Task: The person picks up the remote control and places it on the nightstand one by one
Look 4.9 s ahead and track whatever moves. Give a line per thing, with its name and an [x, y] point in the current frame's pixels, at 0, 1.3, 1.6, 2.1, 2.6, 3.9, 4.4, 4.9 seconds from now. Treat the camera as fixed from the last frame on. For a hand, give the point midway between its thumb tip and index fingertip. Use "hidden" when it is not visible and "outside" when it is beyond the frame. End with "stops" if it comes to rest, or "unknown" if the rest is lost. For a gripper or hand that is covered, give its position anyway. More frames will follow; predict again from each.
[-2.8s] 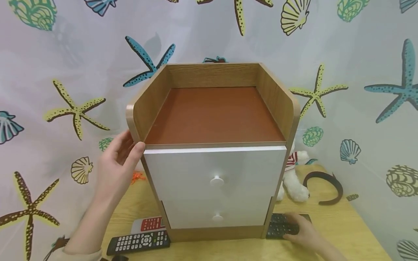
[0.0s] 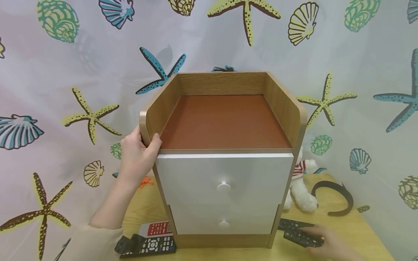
black remote with number pad: [304, 238] [293, 220] [275, 201] [243, 158] [228, 135] [226, 126] [224, 124] [228, 125]
right hand: [282, 229] [267, 213] [251, 198] [223, 157] [209, 135] [205, 127] [203, 123] [209, 118]

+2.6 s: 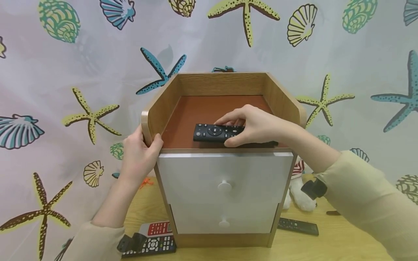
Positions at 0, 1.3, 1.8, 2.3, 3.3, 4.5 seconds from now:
black remote with number pad: [229, 134] [226, 126] [225, 124] [228, 124] stops
right hand: [210, 135] [205, 127] [204, 123] [209, 118] [312, 160] [279, 208]

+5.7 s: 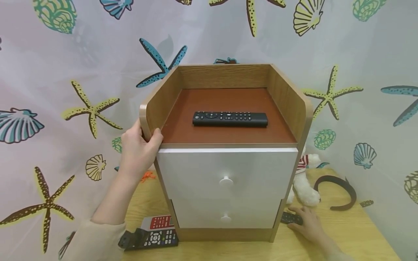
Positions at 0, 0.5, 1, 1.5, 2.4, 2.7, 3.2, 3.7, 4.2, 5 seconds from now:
black remote with green button: [296, 219] [295, 219] [297, 220] [300, 226] [301, 234] [290, 228] [251, 198] [231, 145] [225, 132] [224, 123]
right hand: [269, 207] [268, 209] [268, 210] [278, 216] [276, 222] [265, 217] [230, 189] [211, 145] [206, 134] [204, 125]

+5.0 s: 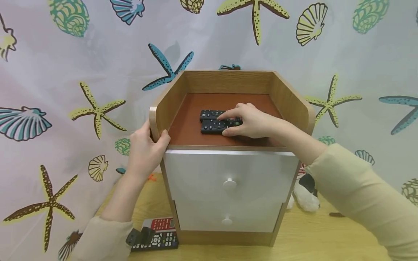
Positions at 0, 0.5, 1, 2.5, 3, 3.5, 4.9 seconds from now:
left hand: [159, 128] [160, 127] [160, 127] [159, 127] [159, 128] [160, 128] [153, 222]
right hand: [210, 127] [211, 126] [217, 117] [275, 123] [275, 128] stops

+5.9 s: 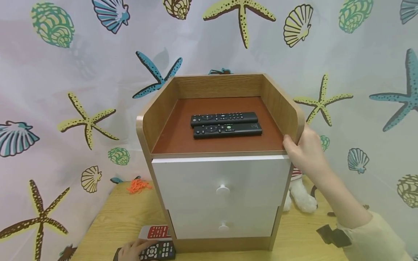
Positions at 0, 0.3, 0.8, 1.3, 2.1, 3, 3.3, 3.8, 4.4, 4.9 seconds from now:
black remote with white buttons: [147, 252] [146, 253] [146, 256] [143, 254] [137, 249] [197, 173] [206, 148] [205, 142] [206, 134] [204, 129]

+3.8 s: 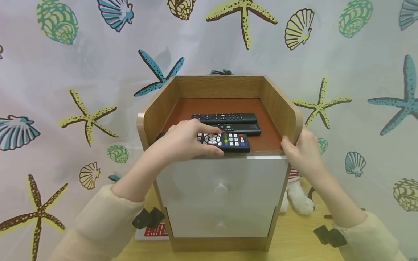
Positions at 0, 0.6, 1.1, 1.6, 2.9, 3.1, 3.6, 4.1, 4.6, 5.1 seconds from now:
black remote with white buttons: [205, 141] [206, 133] [204, 129] stops
left hand: [211, 141] [211, 133] [209, 129] [209, 128] [123, 179] [135, 189] [154, 208] [161, 216] [161, 217] [160, 220]

